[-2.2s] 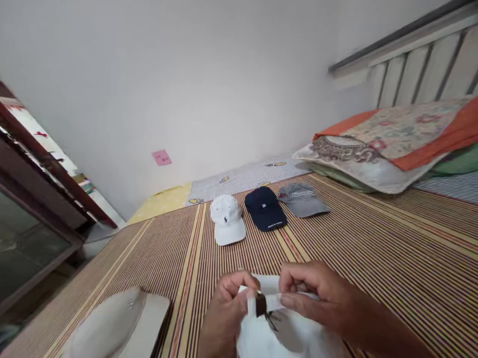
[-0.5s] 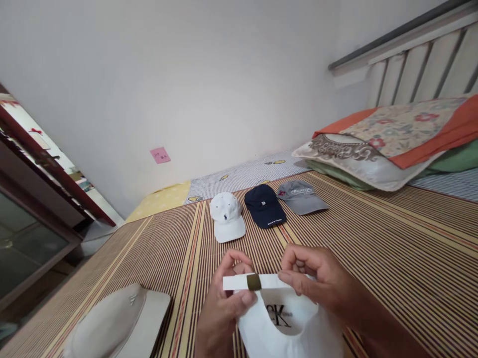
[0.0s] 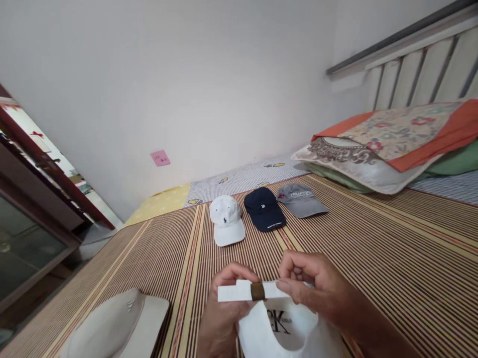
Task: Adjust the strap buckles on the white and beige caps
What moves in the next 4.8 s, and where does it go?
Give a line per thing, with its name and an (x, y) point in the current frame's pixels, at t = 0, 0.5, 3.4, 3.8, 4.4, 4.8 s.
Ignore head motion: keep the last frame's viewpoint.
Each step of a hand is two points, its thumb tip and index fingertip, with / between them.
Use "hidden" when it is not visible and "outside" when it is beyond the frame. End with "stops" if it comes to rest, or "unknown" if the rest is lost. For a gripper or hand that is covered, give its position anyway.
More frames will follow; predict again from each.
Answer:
white CK baseball cap: (288, 326) (292, 331) (286, 301) (283, 295) (282, 292) (278, 291)
left hand: (259, 300)/(252, 284) (241, 317)/(257, 286) unknown
right hand: (273, 279)/(288, 291) (273, 283)/(288, 293) (299, 246)/(273, 249) (307, 247)/(283, 253) (304, 234)/(273, 237) (297, 234)/(266, 240)

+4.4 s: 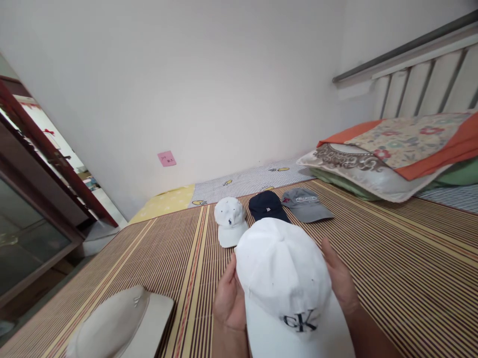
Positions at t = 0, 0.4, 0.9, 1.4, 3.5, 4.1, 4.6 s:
white CK baseball cap: (290, 293) (286, 292) (290, 286) (294, 290) (257, 260) (328, 233) (339, 264)
left hand: (239, 253)/(256, 245) (234, 255)/(248, 246) (245, 253)/(268, 245) (245, 256)/(273, 246) unknown
right hand: (313, 237)/(280, 239) (305, 237)/(274, 241) (316, 233)/(281, 231) (342, 235)/(285, 233) (292, 248)/(283, 246) (363, 238)/(361, 232) (375, 265)/(376, 263)

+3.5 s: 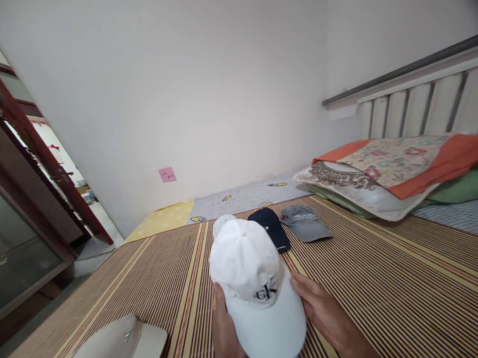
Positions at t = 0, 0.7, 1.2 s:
white CK baseball cap: (256, 286) (327, 256) (342, 289)
right hand: (290, 274)/(283, 271) (362, 263)/(360, 256) (378, 291)/(379, 288)

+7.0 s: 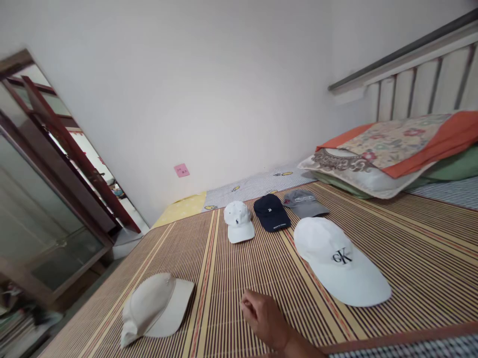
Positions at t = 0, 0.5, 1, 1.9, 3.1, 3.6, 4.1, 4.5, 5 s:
beige baseball cap: (155, 306) (155, 306) (155, 306) (193, 252) (262, 280) (261, 281) (252, 265) (258, 273) (263, 276)
right hand: (244, 303)/(248, 314) (246, 290)/(248, 299) (247, 287)/(250, 296) (248, 274)/(250, 287) (276, 246)/(268, 247) (275, 248)/(273, 252) (280, 250)/(276, 245) (291, 269)/(288, 273) (275, 272)/(269, 265)

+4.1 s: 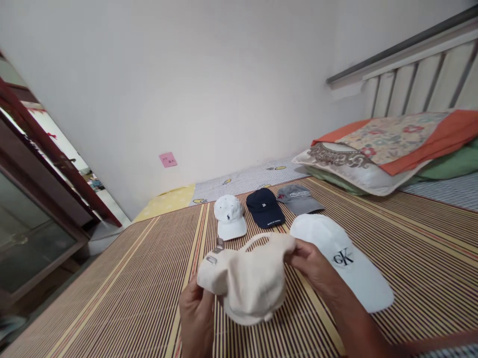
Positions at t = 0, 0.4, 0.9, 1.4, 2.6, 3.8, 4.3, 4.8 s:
beige baseball cap: (249, 278) (254, 282) (261, 287) (259, 284) (255, 265) (257, 267) (258, 269) (259, 271)
right hand: (280, 255)/(274, 247) (289, 273)/(286, 278) (271, 278)/(265, 269) (268, 265)/(261, 246) (249, 255)/(255, 264) (256, 262)/(260, 269) (257, 266)/(259, 271) (250, 268)/(255, 274)

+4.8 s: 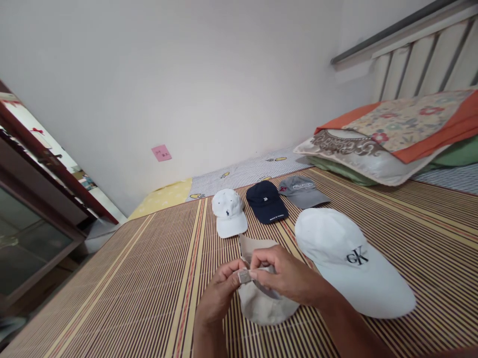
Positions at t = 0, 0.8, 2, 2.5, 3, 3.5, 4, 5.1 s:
beige baseball cap: (266, 285) (268, 289) (268, 294) (267, 296) (267, 302) (268, 297) stops
left hand: (246, 270)/(244, 281) (248, 276)/(245, 290) (248, 277)/(242, 289) (244, 276)/(242, 290) (248, 278)/(246, 294) (236, 290)/(250, 283) (240, 292)/(241, 291) (243, 287)/(240, 296)
right hand: (254, 276)/(260, 283) (259, 284)/(262, 288) (263, 284)/(264, 287) (258, 286)/(259, 288) (254, 292)/(256, 283) (255, 287)/(254, 284) (269, 290)/(264, 286) (269, 277)/(270, 277)

